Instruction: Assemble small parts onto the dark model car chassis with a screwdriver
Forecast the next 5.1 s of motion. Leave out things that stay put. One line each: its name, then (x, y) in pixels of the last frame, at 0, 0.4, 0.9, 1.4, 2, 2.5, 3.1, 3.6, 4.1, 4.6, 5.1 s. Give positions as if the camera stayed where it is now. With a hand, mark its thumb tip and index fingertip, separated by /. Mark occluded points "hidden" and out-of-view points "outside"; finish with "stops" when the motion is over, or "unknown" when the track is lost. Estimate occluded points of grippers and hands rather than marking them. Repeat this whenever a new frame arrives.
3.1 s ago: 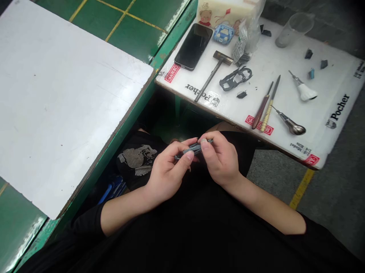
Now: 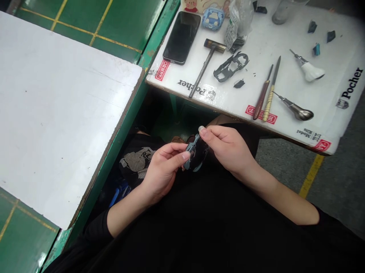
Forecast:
dark model car chassis: (194, 151) (193, 151) (193, 151) (192, 153) (192, 150) (192, 156) (193, 156) (193, 159) (192, 152) (193, 149) (193, 152)
left hand: (194, 153)/(188, 148) (191, 152)/(186, 147) (190, 151)/(187, 145) (187, 148)/(189, 148) (197, 160)/(187, 150) (201, 168)/(185, 160) (199, 166)/(185, 166) (198, 167)/(183, 169) (200, 166)/(191, 151) (195, 161)/(187, 140) (196, 168)/(190, 148)
right hand: (197, 128)/(202, 148) (194, 127)/(199, 146) (194, 127)/(202, 147) (196, 128)/(199, 148) (189, 145)/(190, 141) (187, 150)/(194, 148) (187, 146)/(193, 149) (178, 152)/(190, 152) (195, 136)/(198, 146) (199, 133)/(203, 147) (202, 144)/(205, 151)

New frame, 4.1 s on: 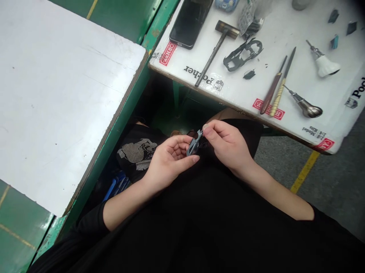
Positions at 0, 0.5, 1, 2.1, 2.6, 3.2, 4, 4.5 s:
dark model car chassis: (195, 143) (197, 140) (197, 143) (201, 146) (197, 147) (195, 146) (197, 150) (199, 154)
left hand: (203, 158)/(194, 142) (198, 152)/(191, 131) (199, 159)/(194, 139) (195, 153)/(188, 139) (196, 144)/(188, 144) (196, 144)/(188, 143) (198, 153)/(196, 149) (200, 153)/(205, 141)
right hand: (201, 125)/(201, 138) (206, 122)/(206, 139) (208, 134)/(209, 143) (214, 144)/(210, 144) (207, 133)/(204, 142) (205, 129)/(201, 140) (208, 133)/(204, 146) (212, 140)/(202, 147)

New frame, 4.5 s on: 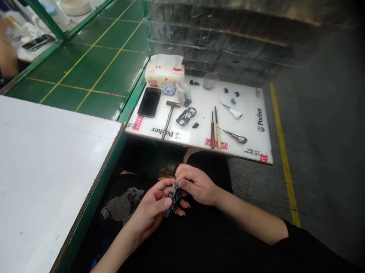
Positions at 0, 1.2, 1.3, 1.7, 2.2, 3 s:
dark model car chassis: (175, 199) (160, 180) (157, 183) (151, 193) (145, 193) (131, 198)
red-brown handled screwdriver: (213, 131) (213, 131) (213, 131) (210, 132) (191, 160) (158, 196)
left hand: (174, 198)/(179, 183) (147, 174)/(157, 161) (146, 178)/(152, 162) (145, 203)/(155, 170) (153, 206)/(147, 170) (148, 210)/(123, 178)
right hand: (179, 185)/(178, 190) (205, 144)/(204, 141) (205, 143)/(205, 142) (212, 138)/(213, 133) (200, 173)/(190, 159) (177, 202)/(167, 191)

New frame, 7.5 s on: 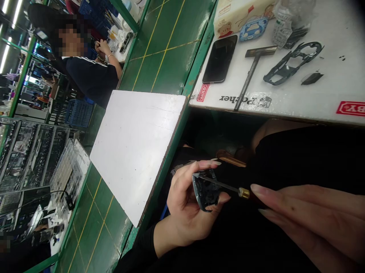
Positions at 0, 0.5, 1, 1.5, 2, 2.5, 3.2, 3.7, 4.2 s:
dark model car chassis: hidden hidden (210, 180) (228, 161) (241, 165) (247, 173) (268, 177) (268, 180) (266, 178)

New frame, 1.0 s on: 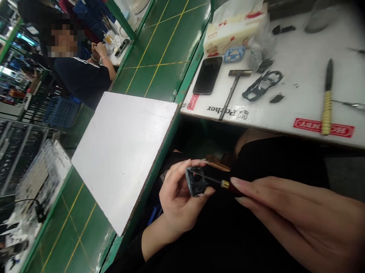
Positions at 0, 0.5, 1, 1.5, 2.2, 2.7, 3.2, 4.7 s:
dark model car chassis: (197, 180) (213, 164) (224, 168) (229, 175) (245, 178) (245, 180) (243, 178) (239, 172)
red-brown handled screwdriver: hidden (333, 98) (319, 111) stops
left hand: (213, 190)/(191, 161) (218, 164)/(217, 153) (221, 162)/(227, 154) (227, 163)/(235, 163) (243, 177)/(240, 179) (244, 177)/(242, 186) (243, 177)/(239, 187) (235, 182)/(231, 160)

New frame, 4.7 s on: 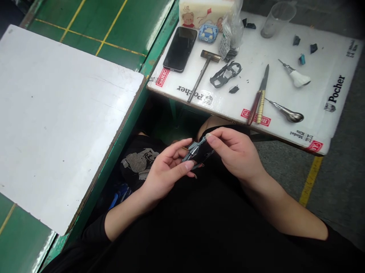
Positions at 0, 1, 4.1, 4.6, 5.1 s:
dark model car chassis: (198, 152) (200, 156) outside hidden hidden
left hand: (194, 161)/(193, 142) (195, 153)/(192, 158) outside unknown

